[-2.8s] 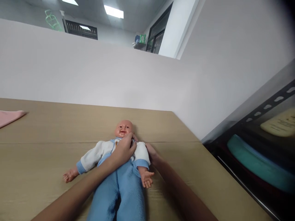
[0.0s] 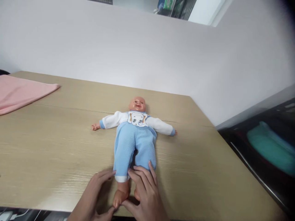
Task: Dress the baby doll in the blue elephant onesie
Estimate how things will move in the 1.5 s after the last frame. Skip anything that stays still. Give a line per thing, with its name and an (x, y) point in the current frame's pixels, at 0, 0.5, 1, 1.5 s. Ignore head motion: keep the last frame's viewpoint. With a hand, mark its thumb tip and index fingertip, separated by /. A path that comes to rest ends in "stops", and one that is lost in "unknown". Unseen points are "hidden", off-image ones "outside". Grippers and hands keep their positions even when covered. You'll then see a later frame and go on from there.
left hand: (110, 198)/(114, 173) (135, 202)/(138, 170) (133, 191)/(137, 176) (151, 141)/(152, 130)
right hand: (118, 198)/(125, 171) (141, 200)/(155, 173) (142, 202)/(153, 177) (163, 139)/(168, 125)

